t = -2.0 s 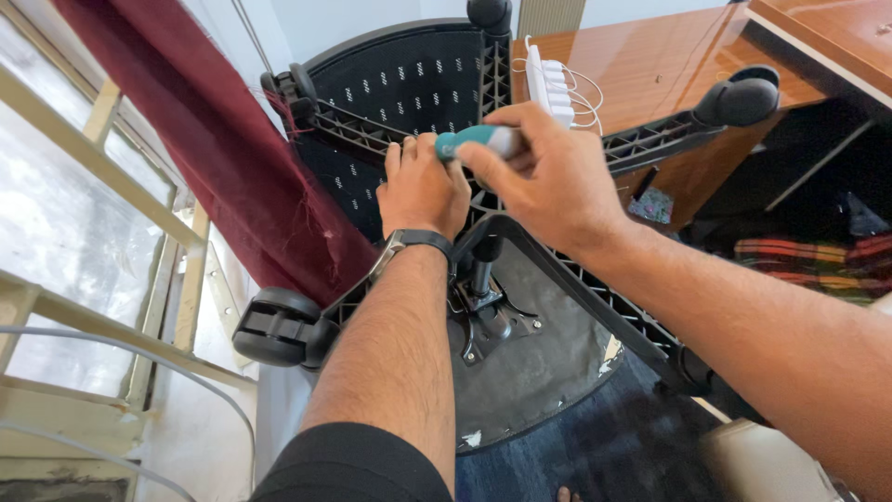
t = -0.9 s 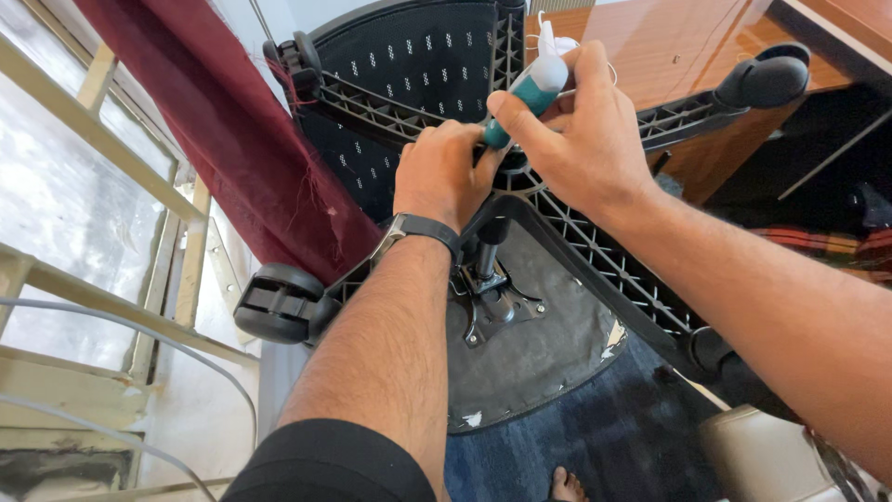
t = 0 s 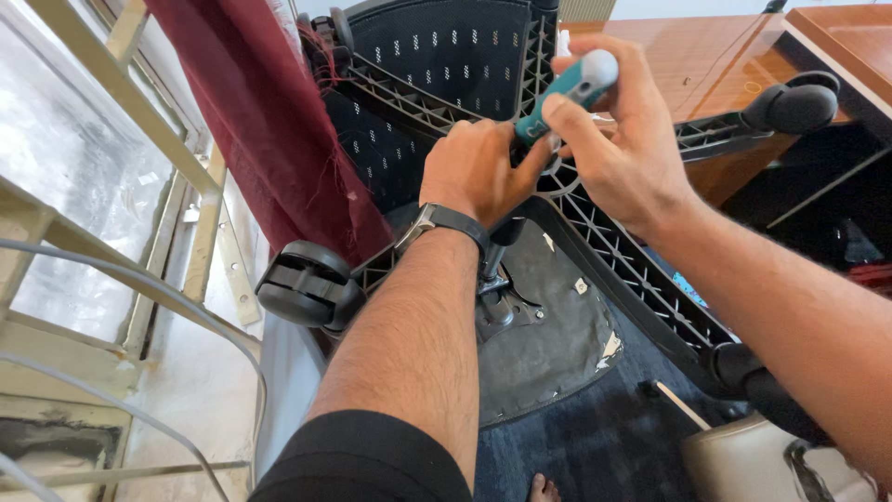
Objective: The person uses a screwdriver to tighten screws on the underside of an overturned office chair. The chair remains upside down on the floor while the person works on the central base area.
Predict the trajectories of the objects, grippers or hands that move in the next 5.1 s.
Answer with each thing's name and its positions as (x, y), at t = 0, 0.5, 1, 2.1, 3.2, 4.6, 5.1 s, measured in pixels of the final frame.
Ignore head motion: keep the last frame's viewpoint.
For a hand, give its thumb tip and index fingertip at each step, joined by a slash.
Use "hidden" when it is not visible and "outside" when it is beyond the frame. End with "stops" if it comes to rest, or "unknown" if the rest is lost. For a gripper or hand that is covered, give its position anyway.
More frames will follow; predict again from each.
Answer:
teal and grey screwdriver: (549, 107) (549, 106) (623, 79) (599, 105) (603, 96) (538, 91) (531, 96)
left hand: (555, 140)/(519, 157) (549, 146)/(510, 154) (549, 164)/(507, 129) (593, 137)/(570, 122) (584, 139)/(564, 128) (509, 120)/(506, 110) (506, 127)/(510, 121)
right hand: (555, 107)/(577, 57) (543, 111)/(564, 72) (660, 40)/(688, 28) (602, 80)/(642, 64) (603, 89)/(624, 55) (546, 106)/(561, 44) (561, 109)/(576, 60)

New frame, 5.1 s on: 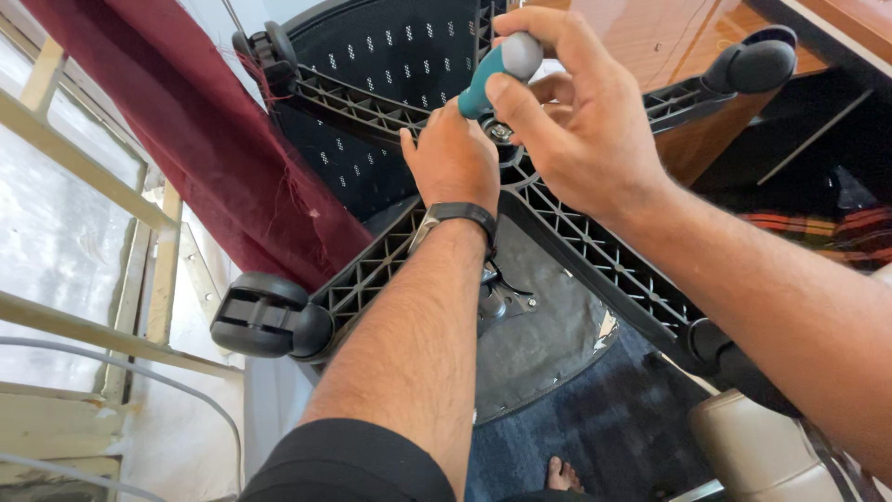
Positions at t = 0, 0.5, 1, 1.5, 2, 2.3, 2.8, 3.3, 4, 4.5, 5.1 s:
teal and grey screwdriver: (484, 86) (499, 92) (501, 89) (495, 87) (497, 94) (496, 87) (494, 87) (490, 92) (505, 91) (499, 92) (494, 88)
left hand: (468, 119)/(472, 112) (473, 114)/(463, 94) (473, 117)/(477, 102) (482, 114)/(482, 107) (478, 114)/(476, 97) (478, 114)/(471, 89) (473, 111)/(475, 105) (474, 111)/(476, 110) (485, 111)/(479, 98) (476, 117)/(469, 90) (477, 119)/(472, 114)
right hand: (507, 101)/(516, 47) (510, 57)/(546, 27) (512, 63)/(533, 33) (519, 87)/(530, 36) (506, 60)/(534, 48) (521, 82)/(530, 50) (516, 67)/(540, 36) (518, 101)/(522, 57) (527, 65)/(561, 40) (526, 60)/(535, 55) (517, 85)/(519, 41)

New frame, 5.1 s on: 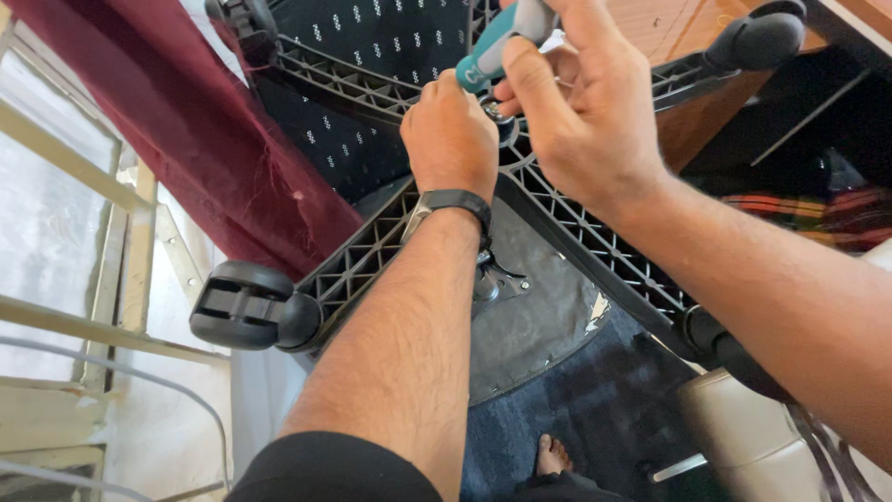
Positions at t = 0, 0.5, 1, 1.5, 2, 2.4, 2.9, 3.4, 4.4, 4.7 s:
teal and grey screwdriver: (486, 57) (482, 61) (495, 70) (503, 67) (505, 66) (515, 56) (496, 36) (484, 66) (486, 69) (492, 67)
left hand: (468, 91)/(462, 86) (459, 96)/(465, 63) (479, 90)/(468, 63) (489, 84)/(486, 64) (485, 90)/(486, 72) (489, 85)/(484, 79) (476, 81)/(425, 60) (462, 94)/(462, 89) (464, 100)/(458, 93) (471, 102)/(464, 68)
right hand: (513, 52)/outside (507, 57)/(518, 9) (512, 36)/(532, 8) (517, 25)/outside (530, 14)/outside (540, 15)/(583, 26) (522, 2)/outside (505, 48)/outside (509, 55)/(520, 4) (514, 68)/outside

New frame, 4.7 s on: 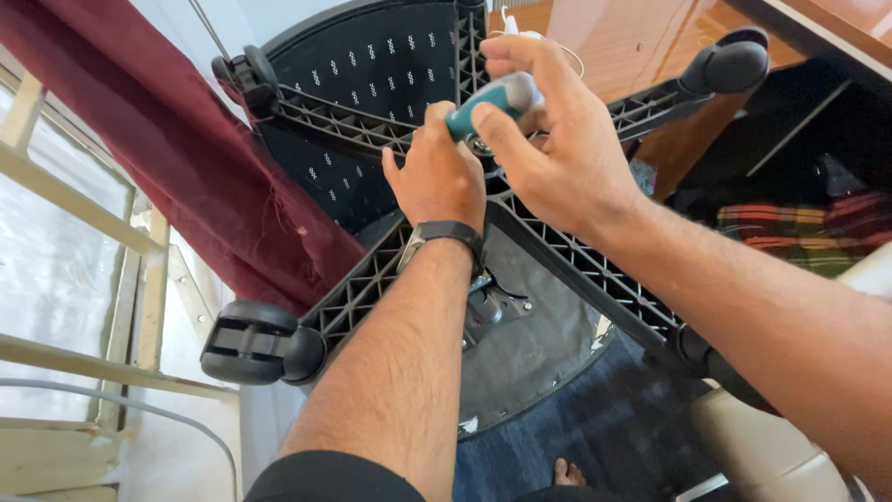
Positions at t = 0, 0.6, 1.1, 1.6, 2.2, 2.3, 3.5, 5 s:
left hand: (458, 140)/(450, 111) (450, 131)/(452, 121) (439, 146)/(446, 125) (441, 148)/(446, 136) (443, 148)/(448, 140) (444, 148)/(449, 140) (450, 147)/(460, 132) (444, 140)/(450, 131)
right hand: (487, 118)/(499, 58) (480, 101)/(490, 63) (487, 86)/(503, 58) (473, 96)/(496, 60) (493, 119)/(493, 76) (494, 125)/(495, 80) (500, 116)/(516, 73) (503, 98)/(515, 79)

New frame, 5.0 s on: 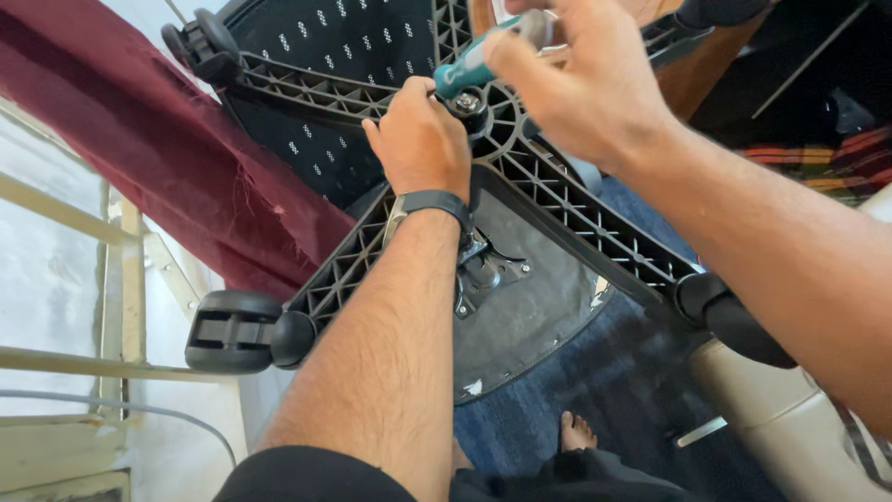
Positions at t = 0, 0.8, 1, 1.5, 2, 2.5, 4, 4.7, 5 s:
teal and grey screwdriver: (466, 71) (449, 81) (443, 80) (440, 84) (448, 83) (486, 54) (436, 88) (426, 77) (430, 70)
left hand: (429, 96)/(435, 86) (432, 107)/(441, 93) (442, 96)/(437, 92) (428, 93)/(427, 86) (460, 94)/(437, 97) (446, 119)/(402, 82) (412, 109)/(418, 104) (407, 106)/(412, 101) (442, 90)/(417, 54)
right hand: (485, 37)/(498, 14) (477, 96)/(484, 33) (457, 102)/(481, 61) (457, 94)/(472, 32) (448, 120)/(455, 58) (489, 21)/(509, 18) (446, 54)/(476, 27) (450, 64)/(477, 22) (442, 47)/(452, 31)

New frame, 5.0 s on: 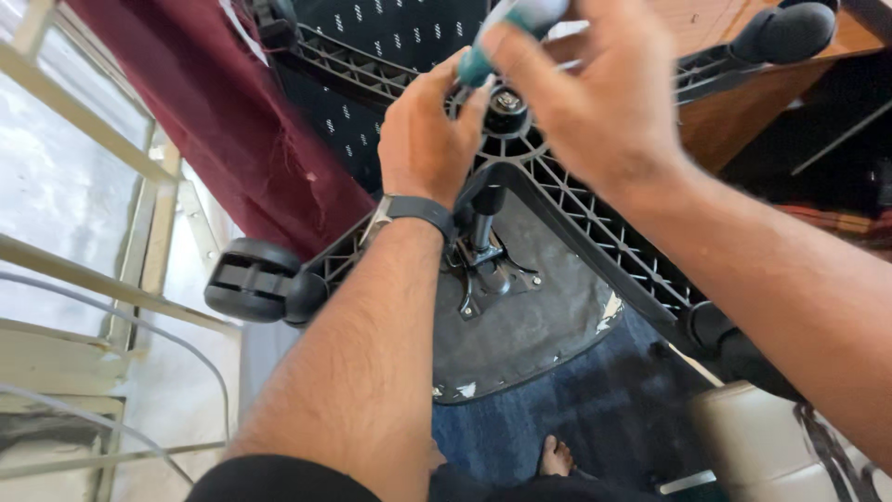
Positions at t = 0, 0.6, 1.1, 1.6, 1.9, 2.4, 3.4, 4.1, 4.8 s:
teal and grey screwdriver: (482, 59) (512, 55) (499, 63) (502, 60) (507, 65) (523, 58) (508, 40) (541, 57) (513, 62)
left hand: (488, 84)/(470, 44) (499, 97)/(441, 51) (487, 94)/(461, 90) (477, 93)/(473, 89) (479, 93)/(477, 91) (488, 93)/(485, 86) (490, 87)/(478, 104) (502, 94)/(492, 86) (498, 105)/(487, 98)
right hand: (503, 34)/(515, 20) (571, 11)/(564, 29) (523, 36)/(524, 18) (527, 20)/outside (532, 12)/outside (557, 18)/outside (522, 32)/outside (567, 25)/outside (536, 68)/outside

